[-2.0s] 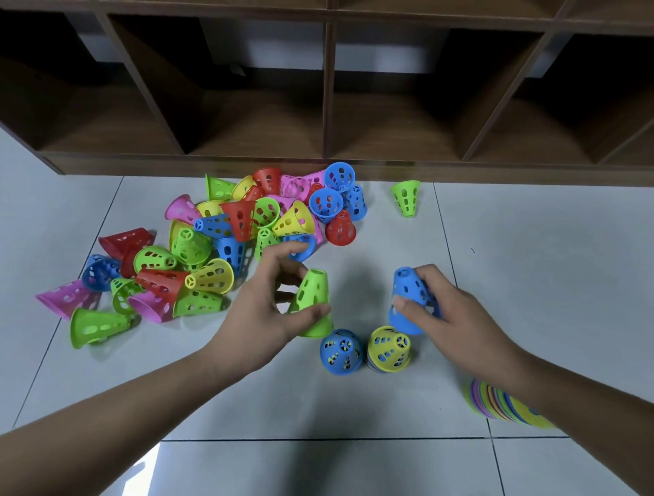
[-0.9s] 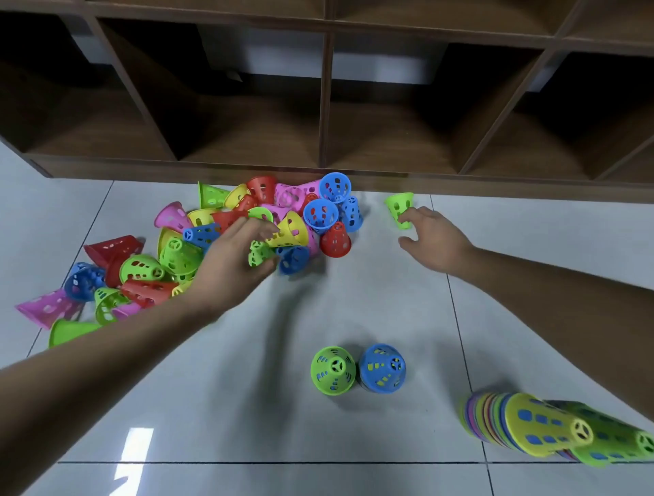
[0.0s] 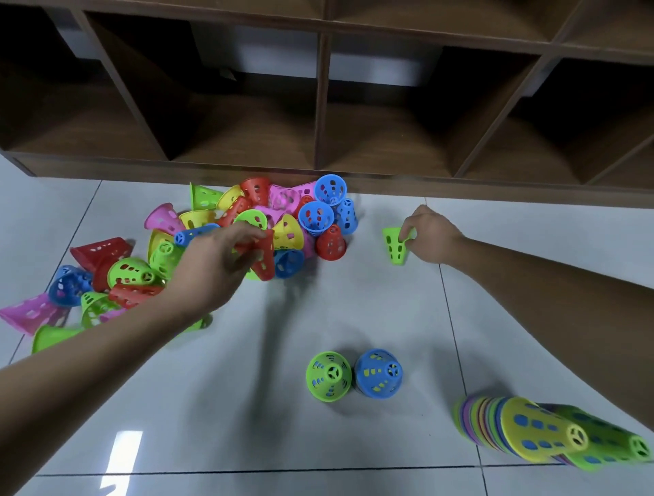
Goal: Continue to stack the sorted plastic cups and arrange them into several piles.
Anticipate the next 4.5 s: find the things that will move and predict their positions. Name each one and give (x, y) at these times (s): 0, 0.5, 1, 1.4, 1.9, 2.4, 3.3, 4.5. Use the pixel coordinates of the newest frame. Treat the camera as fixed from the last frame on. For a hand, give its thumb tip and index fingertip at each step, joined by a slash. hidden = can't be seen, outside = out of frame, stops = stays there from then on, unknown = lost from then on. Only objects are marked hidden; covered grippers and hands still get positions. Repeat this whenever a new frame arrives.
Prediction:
red perforated cup: (263, 255) (286, 329) (277, 340) (272, 339) (300, 321) (332, 366) (305, 311) (291, 297)
green perforated cup: (395, 244) (378, 308) (362, 335) (353, 334) (381, 318) (401, 318) (344, 310) (331, 291)
left hand: (258, 250)/(263, 234) (282, 316)/(285, 303) (271, 352)/(293, 321) (251, 349)/(278, 323) (315, 334)/(308, 305) (349, 380)/(342, 343) (313, 318)/(299, 295) (39, 295)/(43, 280)
right hand: (410, 242)/(402, 242) (395, 320)/(395, 319) (395, 344)/(374, 312) (397, 338)/(354, 319) (410, 330)/(387, 310) (393, 330)/(393, 297) (347, 324)/(349, 293) (317, 335)/(317, 304)

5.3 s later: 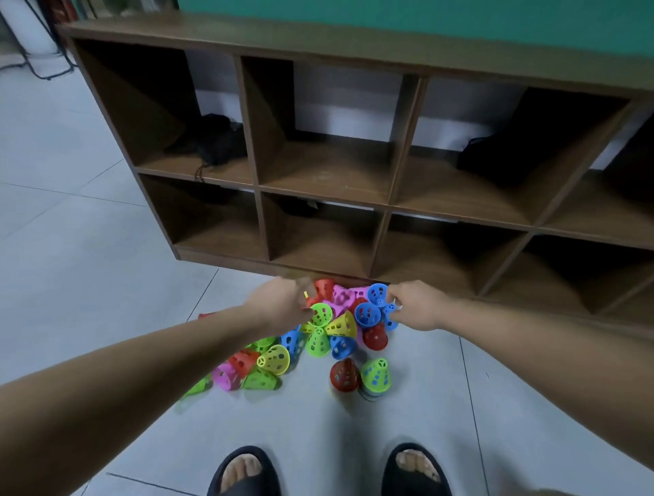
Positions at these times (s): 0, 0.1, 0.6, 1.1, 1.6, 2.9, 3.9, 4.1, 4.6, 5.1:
yellow perforated cup: (342, 326) (342, 326) (342, 326) (346, 328) (341, 342) (345, 378) (345, 378) (345, 378) (345, 378) hidden
blue perforated cup: (390, 316) (390, 316) (390, 316) (392, 324) (387, 337) (373, 360) (373, 360) (373, 360) hidden hidden
red perforated cup: (375, 337) (375, 337) (375, 337) (375, 337) (375, 337) (377, 354) (385, 343) (388, 347) (376, 373) (370, 370)
blue perforated cup: (342, 347) (342, 347) (342, 347) (342, 347) hidden (328, 348) (335, 354) (328, 357) (320, 349) (344, 355)
left hand: (309, 309)/(311, 297) (318, 309)/(316, 297) (337, 335)/(345, 307) (352, 338)/(345, 315) (345, 356)/(345, 325) (326, 355)/(326, 353) (335, 348)/(334, 348) (332, 361)/(328, 355) (326, 354)/(318, 334) (351, 367)/(347, 343)
right hand: (390, 312)/(389, 300) (392, 310)/(390, 298) (391, 315)/(390, 299) (395, 325)/(394, 312) (395, 338)/(392, 323) (374, 353)/(378, 345) (385, 344)/(389, 328) (389, 348)/(392, 331) (376, 378)/(375, 359) (368, 375)/(370, 356)

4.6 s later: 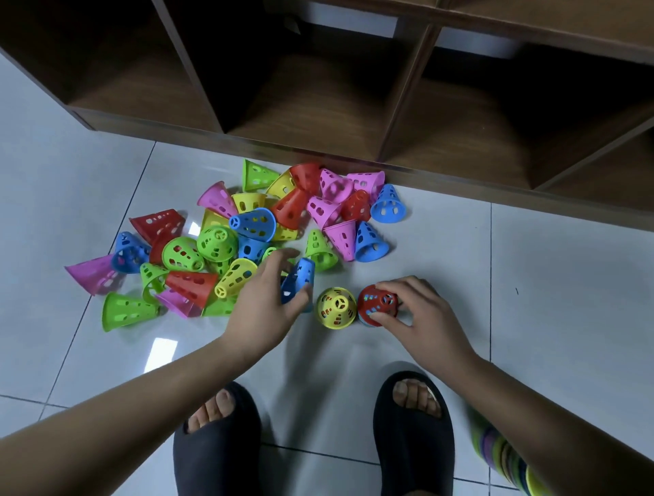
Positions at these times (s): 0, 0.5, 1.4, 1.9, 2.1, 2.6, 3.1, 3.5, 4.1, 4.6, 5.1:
red perforated cup: (377, 305) (370, 301) (351, 300) (351, 300) (351, 300) (351, 300) hidden hidden hidden hidden hidden
blue perforated cup: (298, 282) (333, 302) (308, 299) (308, 299) (308, 299) (308, 299) hidden hidden hidden hidden hidden
yellow perforated cup: (237, 277) (237, 277) (244, 277) (247, 274) (250, 272) (301, 287) (313, 298) (313, 297) (313, 297) (313, 297) hidden
blue perforated cup: (370, 243) (370, 243) (370, 243) (375, 247) (385, 259) (364, 283) (349, 300) stops
green perforated cup: (219, 305) (219, 305) (219, 305) (219, 305) (219, 305) (219, 305) (219, 305) (219, 305) (237, 313) (248, 290) (299, 285)
blue perforated cup: (388, 206) (388, 206) (388, 206) (388, 206) (388, 206) (388, 206) (388, 206) (388, 206) (393, 238) (390, 257) (367, 280)
left hand: (307, 285)/(297, 257) (342, 313)/(337, 277) (252, 281)/(246, 262) (242, 292)/(235, 268) (246, 290)/(239, 265) (290, 299)/(293, 268) (311, 311)/(312, 276) (248, 321)/(252, 296) (224, 323)/(244, 301) (262, 301)/(258, 273) (302, 291)/(295, 255)
right hand: (377, 315)/(378, 290) (367, 312)/(372, 286) (375, 240)/(383, 234) (370, 250)/(385, 234) (379, 263)/(392, 264) (362, 297)/(373, 273) (350, 314)/(357, 289) (390, 233)/(390, 220) (389, 253)/(400, 238) (380, 271)/(384, 253) (351, 293)/(361, 261)

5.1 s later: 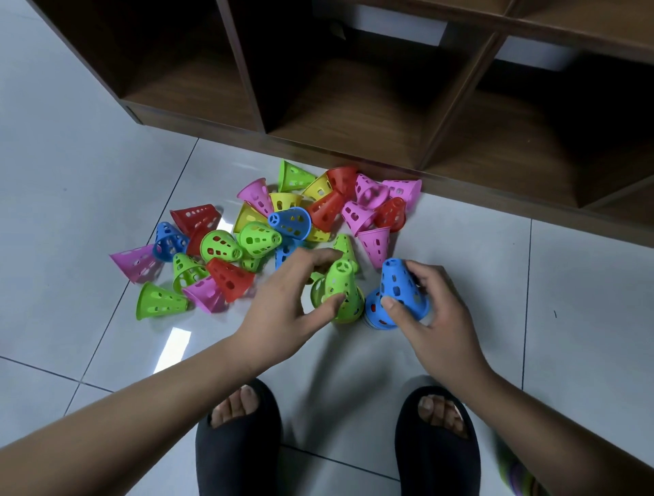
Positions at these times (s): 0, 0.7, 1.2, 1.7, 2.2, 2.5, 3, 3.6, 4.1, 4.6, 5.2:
green perforated cup: (338, 289) (331, 302) (331, 302) (331, 302) (331, 302) (331, 302) hidden hidden hidden hidden hidden
blue perforated cup: (403, 289) (373, 305) (373, 305) (373, 305) (373, 305) (373, 305) (373, 305) hidden hidden hidden hidden
green perforated cup: (310, 263) (310, 263) (307, 273) (290, 293) (294, 291) (300, 272) (334, 293) (331, 306) stops
pink perforated cup: (375, 244) (375, 244) (375, 244) (387, 244) (389, 244) (402, 260) (405, 285) (373, 307) stops
green perforated cup: (344, 246) (344, 246) (344, 246) (344, 246) (344, 246) (344, 246) (344, 246) (344, 246) (335, 252) (304, 274) (292, 304)
pink perforated cup: hidden hidden hidden hidden hidden (379, 242) (379, 242) (379, 242) (375, 245) (395, 274) (406, 282)
left hand: (339, 295)/(334, 259) (316, 283)/(317, 274) (304, 285)/(309, 260) (296, 310)/(293, 280) (298, 304)/(292, 273) (306, 282)/(293, 248) (336, 304)/(333, 258) (327, 291)/(323, 271) (331, 272)/(340, 247) (317, 281)/(294, 274) (301, 301)/(289, 265)
right hand: (388, 302)/(400, 270) (378, 302)/(381, 278) (382, 259)/(379, 233) (390, 267)/(399, 237) (385, 261)/(405, 235) (401, 273)/(419, 266) (408, 283)/(411, 271) (385, 284)/(387, 277) (388, 253)/(375, 227) (403, 281)/(398, 262) (414, 283)/(421, 256)

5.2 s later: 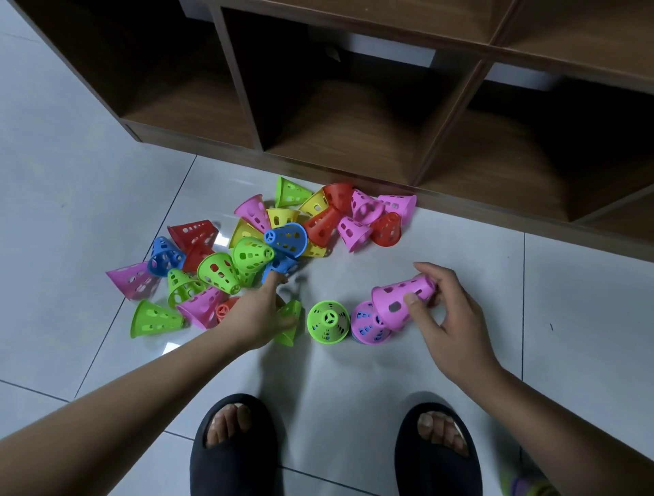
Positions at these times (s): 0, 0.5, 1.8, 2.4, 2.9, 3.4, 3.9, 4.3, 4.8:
green perforated cup: (289, 321) (294, 292) (335, 314) (341, 317) (341, 317) (341, 317) hidden hidden hidden
pink perforated cup: (402, 300) (373, 318) (375, 297) (375, 297) (375, 297) (375, 297) (375, 297) hidden hidden
blue perforated cup: (287, 240) (287, 240) (287, 240) (293, 242) (303, 243) (340, 301) (339, 312) stops
red perforated cup: (385, 229) (385, 229) (385, 229) (385, 229) (375, 258) (394, 264) (386, 287) (371, 297) (371, 297)
green perforated cup: (252, 256) (252, 256) (252, 256) (252, 256) (252, 256) (252, 256) (252, 256) (252, 256) (263, 264)
left hand: (298, 317)/(286, 281) (304, 291)/(295, 267) (340, 313)/(334, 286) (286, 256)/(283, 229) (295, 256)/(289, 231) (336, 312)/(338, 284) (340, 318)/(343, 294) (325, 293)/(324, 276) (267, 279)/(269, 246)
right hand: (411, 299)/(417, 272) (372, 331)/(375, 303) (388, 277)/(385, 266) (404, 245)/(401, 227) (387, 273)/(372, 246) (397, 263)/(396, 248) (397, 275)/(394, 256) (383, 270)/(379, 255) (406, 233)/(404, 203)

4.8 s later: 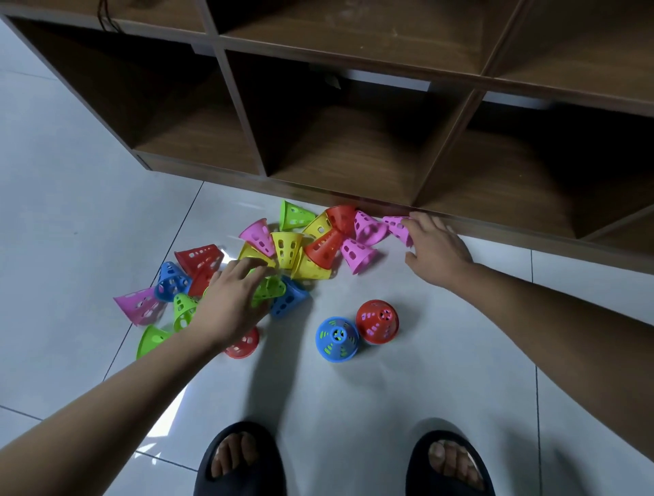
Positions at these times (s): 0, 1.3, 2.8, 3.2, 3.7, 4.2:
green perforated cup: (267, 288) (333, 329) (318, 326) stops
pink perforated cup: (399, 228) (400, 306) (362, 328) (362, 328) (362, 328) hidden
blue perforated cup: (289, 297) (289, 297) (284, 295) (288, 287) (277, 264) (292, 295)
pink perforated cup: (358, 255) (358, 255) (357, 262) (382, 288) (395, 284) (366, 322)
left hand: (271, 303)/(273, 270) (339, 340)/(336, 308) (289, 311)/(277, 280) (283, 299)/(279, 290) (267, 287)/(263, 278) (293, 320)/(282, 274)
right hand: (409, 253)/(406, 224) (390, 319)/(404, 293) (355, 271)/(356, 253) (383, 301)/(385, 274) (384, 294)/(396, 269) (368, 335)/(376, 302)

